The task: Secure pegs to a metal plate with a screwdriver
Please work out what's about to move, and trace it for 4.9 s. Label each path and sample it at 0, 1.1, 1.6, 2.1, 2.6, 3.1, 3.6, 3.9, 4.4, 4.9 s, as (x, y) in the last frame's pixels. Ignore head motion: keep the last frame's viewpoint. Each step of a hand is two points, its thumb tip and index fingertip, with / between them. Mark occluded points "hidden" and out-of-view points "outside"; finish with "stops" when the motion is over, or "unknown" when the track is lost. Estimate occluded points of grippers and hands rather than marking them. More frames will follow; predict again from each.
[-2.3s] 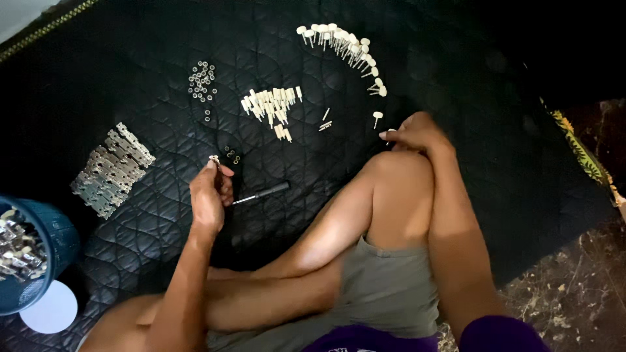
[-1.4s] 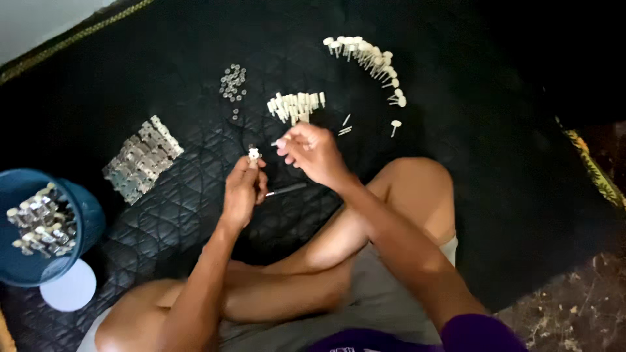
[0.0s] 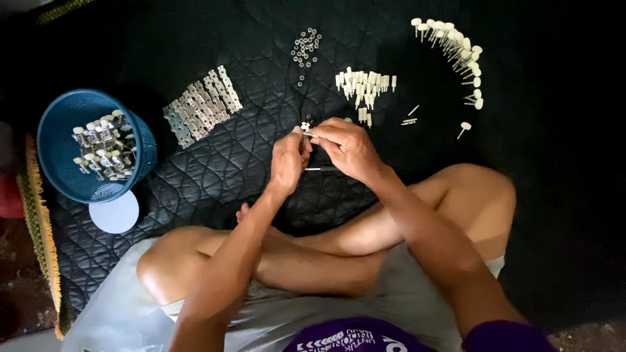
metal tuner plate: (305, 132) (297, 138) (302, 135) (298, 131) (295, 131) (301, 129) (301, 128) (307, 129) (312, 132) (318, 134)
white-knobbed tuning peg: (311, 135) (305, 142) (309, 137) (305, 135) (304, 137) (311, 135) (310, 131) (317, 129) (321, 134) (326, 139)
small metal post: (414, 110) (414, 110) (414, 110) (414, 110) (414, 110) (414, 110) (385, 113) (365, 115) (326, 119) (324, 129)
left hand: (297, 130)/(311, 151) (292, 137)/(306, 158) (291, 134)/(311, 153) (293, 130)/(306, 152) (290, 130)/(303, 151) (292, 127)/(311, 147) (302, 129)/(311, 131) (309, 135)/(318, 130) (312, 136)/(316, 127) (316, 139)/(316, 132)
right hand: (315, 136)/(309, 134) (308, 142)/(300, 143) (315, 140)/(310, 128) (305, 136)/(304, 136) (308, 138)/(310, 143) (319, 134)/(315, 138) (413, 110)/(422, 108) (412, 109)/(419, 107) (332, 122)/(325, 114) (319, 136)/(316, 130)

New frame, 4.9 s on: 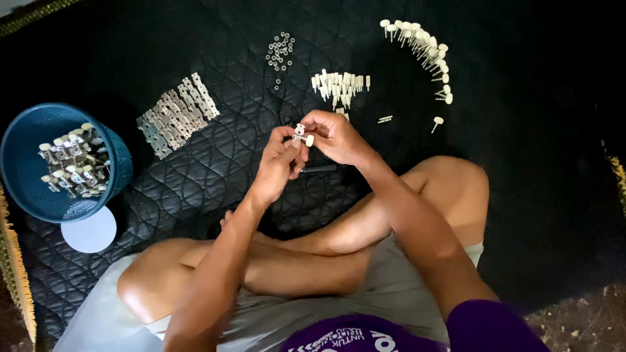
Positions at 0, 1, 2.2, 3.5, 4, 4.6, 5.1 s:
metal tuner plate: (298, 136) (310, 153) (288, 133) (293, 138) (292, 137) (294, 138) (298, 142)
white-knobbed tuning peg: (307, 140) (321, 154) (298, 133) (301, 141) (300, 141) (302, 143) (309, 146)
left hand: (296, 141)/(296, 134) (312, 159)/(317, 148) (290, 135)/(295, 128) (296, 149)/(289, 126) (294, 148)/(288, 127) (295, 150)/(290, 131) (297, 148)/(304, 143)
right hand: (299, 138)/(296, 132) (316, 151)/(307, 144) (291, 80)/(290, 84) (300, 135)/(295, 136) stops

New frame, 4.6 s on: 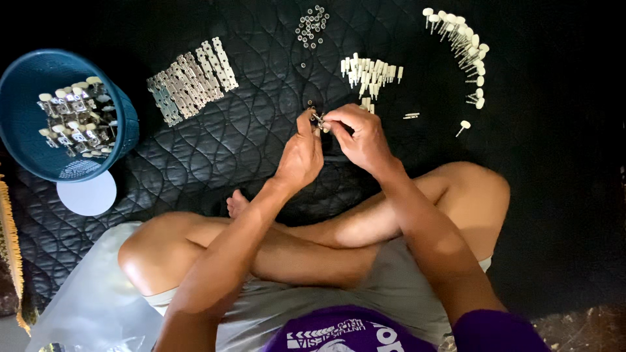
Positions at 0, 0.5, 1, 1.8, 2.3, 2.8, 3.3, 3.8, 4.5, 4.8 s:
metal tuner plate: (317, 122) (319, 127) (314, 119) (306, 113) (309, 119) (309, 120) (307, 117) (300, 116) stops
white-knobbed tuning peg: (325, 128) (330, 132) (324, 123) (317, 116) (318, 123) (319, 124) (314, 123) (308, 119) (304, 117) (303, 117)
black-handled screwdriver: (334, 158) (334, 158) (334, 158) (366, 95) (343, 117) (341, 118) (336, 122) stops
left hand: (317, 135)/(313, 114) (318, 133)/(324, 128) (311, 132)/(319, 122) (304, 120)/(311, 114) (306, 125)/(312, 121) (306, 129)/(313, 121) (306, 128)/(303, 113) (302, 125)/(292, 105) stops
right hand: (328, 121)/(324, 121) (327, 121)/(322, 119) (354, 116)/(346, 112) (377, 101)/(373, 91) (352, 115)/(343, 111) (348, 116)/(340, 114) (340, 125)/(339, 122) (337, 128)/(348, 127) (340, 127)/(347, 116) (334, 132)/(343, 114)

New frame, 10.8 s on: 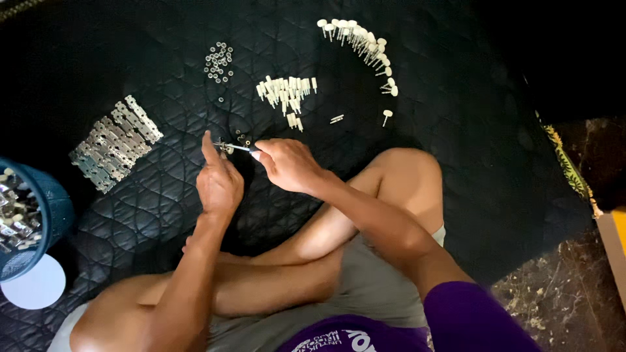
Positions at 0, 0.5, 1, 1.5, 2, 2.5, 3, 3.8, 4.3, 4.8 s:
metal tuner plate: (222, 151) (223, 149) (211, 164) (210, 157) (209, 151) (223, 156) (223, 145) (227, 140) stops
white-knobbed tuning peg: (229, 150) (229, 150) (215, 144) (217, 147) (218, 143) (227, 138) (233, 143) (235, 128) (238, 130) (239, 134)
white-knobbed tuning peg: (386, 116) (386, 116) (386, 116) (386, 116) (385, 115) (336, 118) (276, 120) (237, 145) (234, 148) (233, 153)
black-handled screwdriver: (252, 151) (253, 151) (264, 176) (260, 181) stops
left hand: (223, 160)/(209, 134) (223, 158)/(220, 140) (198, 147)/(208, 138) (201, 140)/(214, 142) (209, 143)/(213, 137) (223, 149)/(215, 135) (221, 145)/(234, 149) (230, 152)/(235, 135) (232, 154)/(237, 137) (231, 154)/(238, 141)
right hand: (257, 154)/(254, 147) (259, 155)/(255, 148) (265, 172)/(263, 169) (282, 165)/(291, 156) (384, 116)/(397, 114) (365, 110)/(371, 110) (283, 123)/(279, 117) (239, 143)/(231, 139) (237, 148)/(228, 146) (236, 151)/(225, 148)

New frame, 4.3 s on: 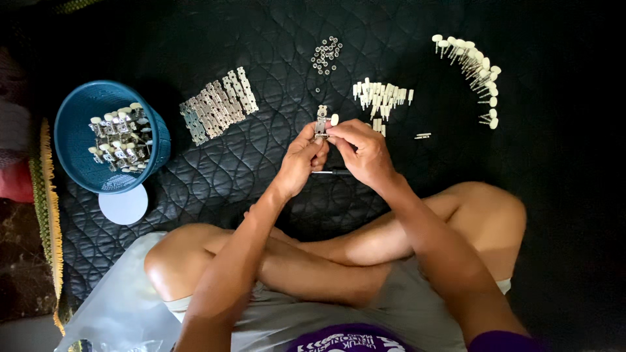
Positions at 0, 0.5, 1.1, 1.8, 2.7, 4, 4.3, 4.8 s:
metal tuner plate: (321, 126) (320, 128) (311, 134) (311, 132) (303, 130) (316, 133) (318, 132) (327, 136)
white-knobbed tuning peg: (333, 119) (332, 124) (322, 131) (322, 127) (315, 125) (325, 116) (328, 117) (338, 122)
white-knobbed tuning peg: (327, 136) (324, 140) (317, 146) (318, 145) (314, 142) (328, 135) (330, 136) (338, 140)
small metal post: (424, 134) (424, 134) (424, 134) (424, 134) (424, 134) (423, 133) (419, 134) (350, 132)
left hand: (320, 140)/(329, 126) (318, 140)/(328, 130) (306, 144)/(317, 140) (306, 141)/(319, 136) (300, 143)/(313, 135) (319, 147)/(322, 127) (321, 143)/(324, 126) (329, 146)/(334, 130)
right hand: (331, 136)/(325, 132) (328, 138)/(321, 133) (319, 145)/(311, 145) (321, 144)/(319, 137) (324, 143)/(316, 143) (426, 137)/(423, 133) (427, 138)/(424, 135) (351, 138)/(351, 131)

